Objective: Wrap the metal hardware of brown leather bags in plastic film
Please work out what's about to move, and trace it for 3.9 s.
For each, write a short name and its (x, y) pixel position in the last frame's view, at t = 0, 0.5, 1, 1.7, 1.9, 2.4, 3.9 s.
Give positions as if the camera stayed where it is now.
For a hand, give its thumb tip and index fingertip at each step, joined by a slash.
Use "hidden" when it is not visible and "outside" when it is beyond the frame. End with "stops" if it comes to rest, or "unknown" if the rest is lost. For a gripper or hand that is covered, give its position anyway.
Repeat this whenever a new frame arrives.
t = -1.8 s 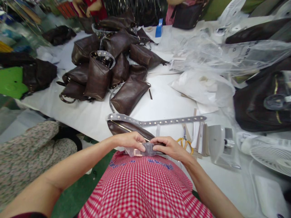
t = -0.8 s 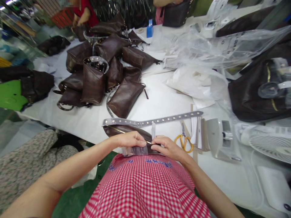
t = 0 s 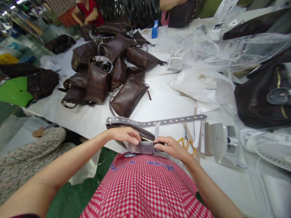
film-wrapped buckle strap: (144, 148) (145, 147) (144, 149) (143, 149) (144, 151) (146, 149) (149, 151)
left hand: (141, 146)/(141, 145) (147, 146)/(143, 150) (157, 144)/(151, 147) (147, 148)/(145, 150) (156, 147)/(153, 150) (145, 150)/(143, 150) (149, 151)/(149, 149)
right hand: (154, 145)/(153, 148) (154, 140)/(154, 145) (155, 138)/(152, 140) (153, 139)/(153, 143) (155, 139)/(154, 143) (156, 137)/(155, 142) (160, 147)/(161, 153)

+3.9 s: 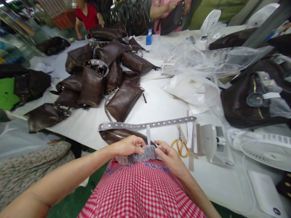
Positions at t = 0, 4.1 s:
film-wrapped buckle strap: (145, 154) (142, 140)
left hand: (145, 154)/(145, 151) (151, 136)/(145, 134)
right hand: (156, 149)/(157, 155) (154, 134)/(151, 125)

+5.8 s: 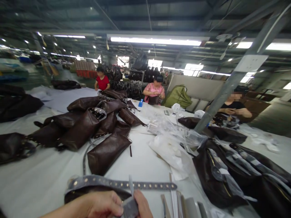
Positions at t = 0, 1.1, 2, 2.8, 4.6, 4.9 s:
film-wrapped buckle strap: (130, 208) (128, 211) (121, 215) (127, 215) (126, 211) (126, 211)
left hand: (123, 214)/(123, 217) (129, 211)/outside (120, 213)/outside (131, 217)/outside (123, 172)/(120, 179) (126, 171)/(123, 176)
right hand: (141, 206)/(135, 192) outside/(148, 189) (135, 210)/(127, 195) (137, 215)/(146, 191) (167, 179)/(169, 184) (165, 175)/(166, 180)

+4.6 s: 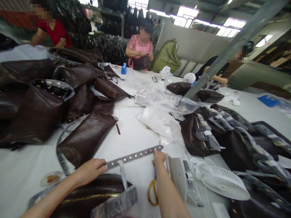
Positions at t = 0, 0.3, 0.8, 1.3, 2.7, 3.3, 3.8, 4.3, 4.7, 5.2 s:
film-wrapped studded strap: (109, 164) (112, 165) (107, 161) (63, 202) outside outside outside outside outside outside
left hand: (106, 166)/(105, 172) (110, 164)/(108, 169) (124, 140)/(127, 137) (89, 179)/(97, 170) outside/(79, 181) (95, 204)/(100, 149) (115, 194)/(105, 174) (103, 201)/(111, 186) outside/(98, 204) outside/(103, 217)
right hand: (156, 148)/(157, 151) (154, 145)/(155, 149) (121, 140)/(126, 143) (120, 148)/(110, 136) outside/(79, 210) (119, 170)/(117, 162) (125, 174)/(132, 167) (109, 203)/(122, 189) (131, 211)/(125, 207) outside

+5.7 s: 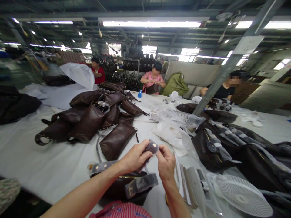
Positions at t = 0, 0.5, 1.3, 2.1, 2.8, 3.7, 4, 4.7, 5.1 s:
film-wrapped studded strap: (145, 156) (145, 153) (144, 162) (140, 164) (139, 164) (135, 166) (133, 165) (121, 157) (118, 158)
left hand: (151, 154)/(149, 153) (149, 157)/(150, 155) (154, 155)/(152, 151) (152, 151)/(150, 150) (154, 151)/(153, 147) (149, 153)/(147, 155) (150, 154)/(148, 154) (143, 147)/(141, 146) (132, 151)/(132, 152)
right hand: (155, 148)/(154, 149) (152, 154)/(152, 151) (156, 150)/(154, 143) (154, 147)/(154, 143) (155, 144)/(151, 137) (151, 150)/(150, 143) (154, 150)/(152, 146) (146, 143)/(141, 137) (139, 143)/(139, 145)

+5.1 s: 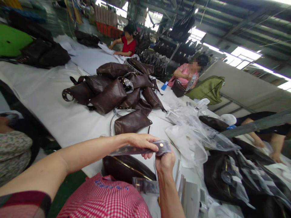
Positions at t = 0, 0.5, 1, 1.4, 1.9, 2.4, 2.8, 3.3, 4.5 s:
film-wrapped buckle strap: (146, 186) (146, 186) (146, 186) (146, 186) (146, 186) (145, 186) (147, 183) (139, 182) (137, 182)
film-wrapped studded strap: (139, 149) (133, 147) (131, 145) (131, 143) (128, 147) (130, 153) (129, 161) (124, 167) (126, 170)
left hand: (161, 153)/(157, 152) (158, 145)/(154, 145) (145, 146)/(144, 144) (143, 145)/(143, 143) (140, 149)/(138, 152) (143, 158)/(139, 159) (142, 167)/(138, 169) (138, 184)/(138, 185) (152, 182)/(138, 187)
right hand: (164, 145)/(163, 145) (156, 140)/(155, 132) (147, 142)/(149, 137) (148, 141)/(147, 135) (142, 150)/(142, 140) (149, 193)/(149, 188) (154, 185)/(151, 190) (144, 183)/(144, 185) (142, 183)/(143, 181)

